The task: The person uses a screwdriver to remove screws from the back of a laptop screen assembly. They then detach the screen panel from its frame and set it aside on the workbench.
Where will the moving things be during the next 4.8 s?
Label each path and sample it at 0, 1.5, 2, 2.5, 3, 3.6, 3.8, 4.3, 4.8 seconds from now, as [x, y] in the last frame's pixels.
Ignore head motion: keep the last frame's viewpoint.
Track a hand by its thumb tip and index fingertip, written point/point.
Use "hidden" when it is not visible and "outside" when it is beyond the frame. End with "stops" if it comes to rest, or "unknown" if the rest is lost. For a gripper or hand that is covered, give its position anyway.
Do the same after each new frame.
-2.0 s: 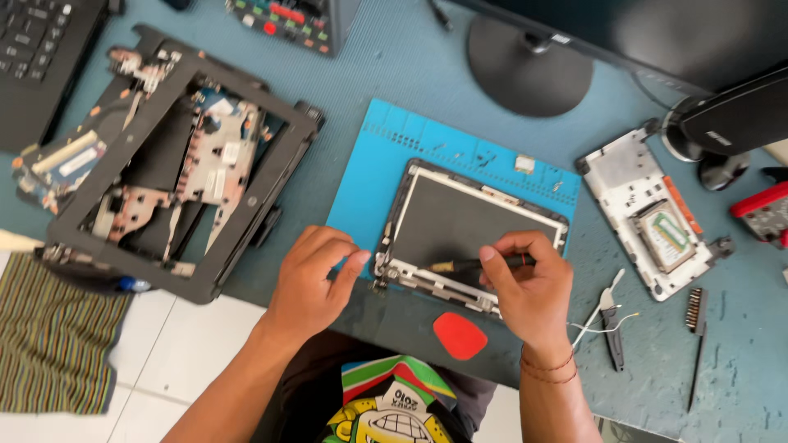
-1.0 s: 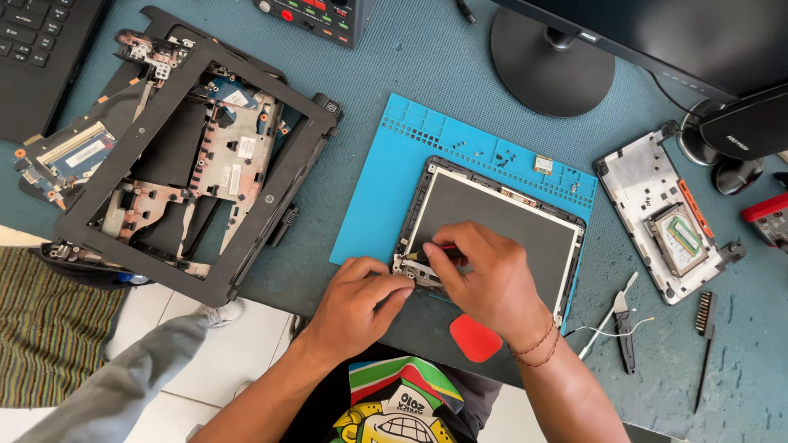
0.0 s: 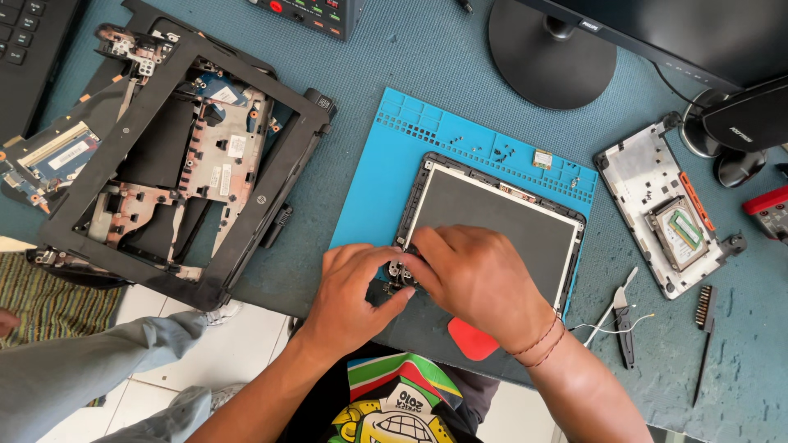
left hand: [411, 291]/[405, 255] [411, 293]/[391, 244] [412, 293]/[390, 245] [412, 293]/[393, 245] [409, 292]/[390, 249] [408, 293]/[394, 247] [409, 291]/[392, 246] [411, 296]/[387, 248] [411, 294]/[394, 248]
right hand: [407, 254]/[425, 255] [410, 268]/[413, 272] [403, 268]/[401, 260] [408, 247]/[414, 238] [414, 263]/[404, 261] [403, 251]/[413, 241] [410, 270]/[406, 271] [401, 282]/[400, 287] [402, 253]/[415, 243]

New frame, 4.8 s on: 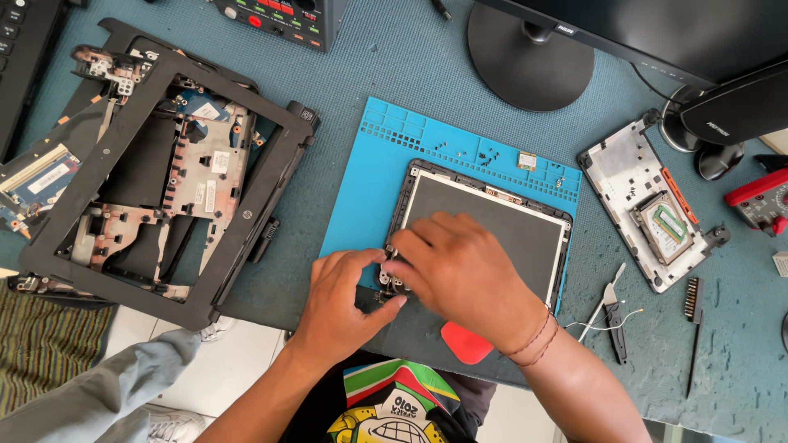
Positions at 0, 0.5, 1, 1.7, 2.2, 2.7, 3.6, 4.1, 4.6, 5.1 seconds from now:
black screwdriver with brass collar and red cap: [393, 252] [390, 261] [393, 259] [397, 257] [474, 258] [483, 271] [524, 253] [524, 256] [470, 279] [441, 271]
left hand: [401, 302]/[382, 256] [403, 301]/[382, 256] [402, 300]/[382, 256] [402, 300]/[383, 252] [408, 286]/[400, 261] [435, 280]/[435, 278] [427, 155]/[439, 163] [463, 170]/[469, 170] [381, 293]/[377, 274] [390, 306]/[385, 275]
right hand: [388, 262]/[401, 252] [396, 261]/[400, 256] [400, 277]/[392, 272] [399, 261]/[398, 259] [489, 242]/[491, 238] [506, 256]/[506, 256] [550, 244]/[548, 248] [547, 246]/[545, 252] [490, 258]/[493, 263] [438, 265]/[448, 264]

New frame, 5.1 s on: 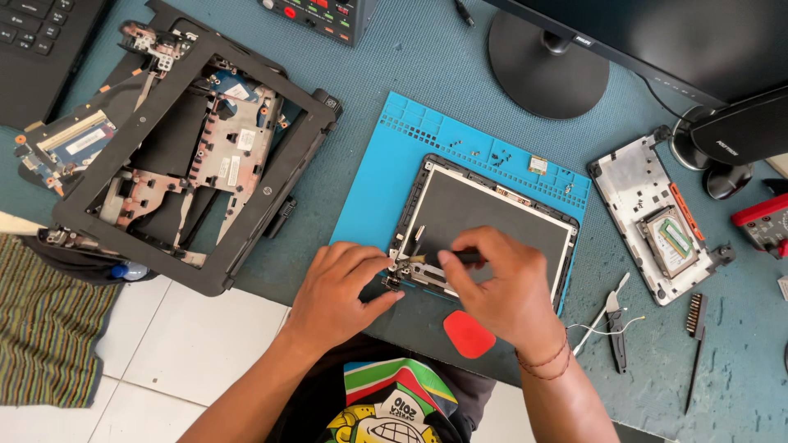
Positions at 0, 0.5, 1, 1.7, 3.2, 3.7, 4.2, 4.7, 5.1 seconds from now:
black screwdriver with brass collar and red cap: [448, 258] [419, 257] [390, 255] hidden hidden hidden hidden hidden hidden
left hand: [395, 293]/[392, 262] [395, 296]/[386, 276] stops
right hand: [445, 252]/[455, 251] [407, 255]/[412, 254] [385, 259]/[406, 266] [394, 275]/[405, 282] [415, 270]/[399, 277] [404, 273]/[401, 277] [404, 280]/[393, 279] [406, 280]/[395, 276] [404, 271]/[397, 269]

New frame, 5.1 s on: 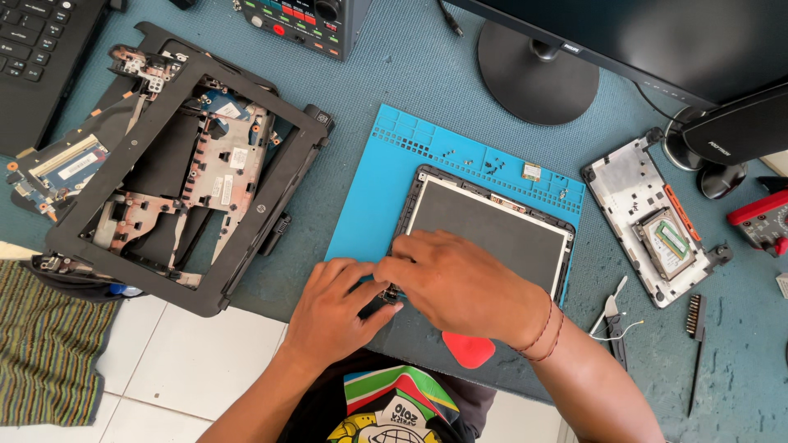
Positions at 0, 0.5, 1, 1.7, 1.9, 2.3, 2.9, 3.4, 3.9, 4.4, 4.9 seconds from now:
right hand: [402, 283]/[394, 281] [406, 288]/[389, 282] [402, 293]/[387, 288] [390, 272]/[398, 264] [396, 282]/[393, 278] [397, 282]/[394, 276] [391, 269]/[399, 258] [393, 271]/[397, 264] [401, 280]/[394, 277] [396, 281]/[400, 277] [398, 273]/[403, 274]

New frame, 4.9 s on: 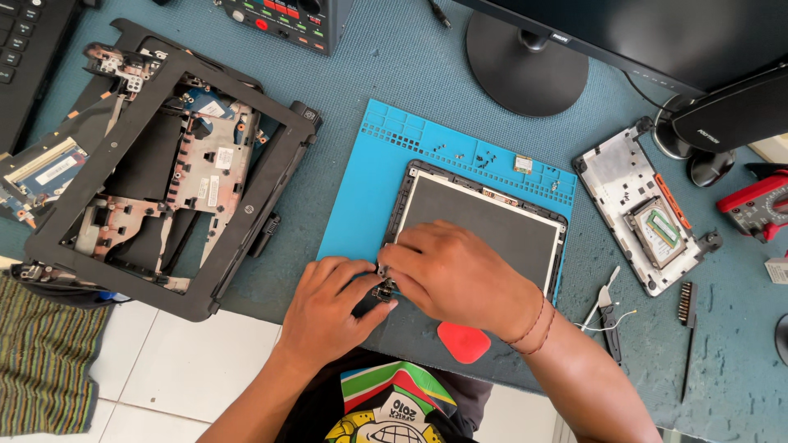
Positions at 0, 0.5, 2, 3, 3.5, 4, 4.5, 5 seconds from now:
black screwdriver with brass collar and red cap: hidden hidden [525, 287] [531, 259] [543, 256] [573, 292] [568, 290] [576, 291]
left hand: [392, 302]/[379, 282] [393, 302]/[381, 281] [493, 290]/[491, 285] [418, 161]/[430, 170] [459, 178]/[460, 168] [417, 253]/[412, 227] [420, 272]/[410, 237] [422, 278]/[411, 242]
right hand: [390, 271]/[394, 271] [391, 265]/[390, 263] [553, 268]/[549, 282] [561, 247]/[556, 259] [573, 254]/[567, 259] [587, 301]/[597, 296] [569, 288]/[567, 284] [575, 292]/[575, 283]

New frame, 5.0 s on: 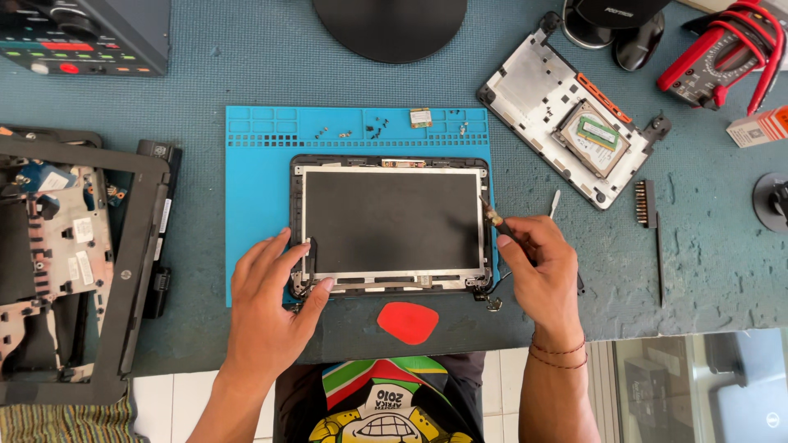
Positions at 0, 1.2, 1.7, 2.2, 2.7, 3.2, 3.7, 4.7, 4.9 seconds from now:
black screwdriver with brass collar and red cap: [510, 234] [534, 214] [547, 205] [538, 214] [529, 223] stops
left hand: [327, 282]/[309, 247] [454, 285]/[465, 277] [437, 277]/[438, 254] [421, 277]/[430, 239] [371, 286]/[396, 165] [354, 291]/[373, 165] [338, 286]/[332, 172] [337, 283]/[318, 189] [339, 267]/[314, 181]
right hand: [504, 238]/[504, 228] [502, 236]/[513, 230] [502, 228]/[505, 208] [471, 200]/[472, 168] [470, 245]/[475, 166] [470, 243]/[485, 167] [472, 244]/[488, 169] [473, 237]/[492, 169] [473, 227]/[498, 167]

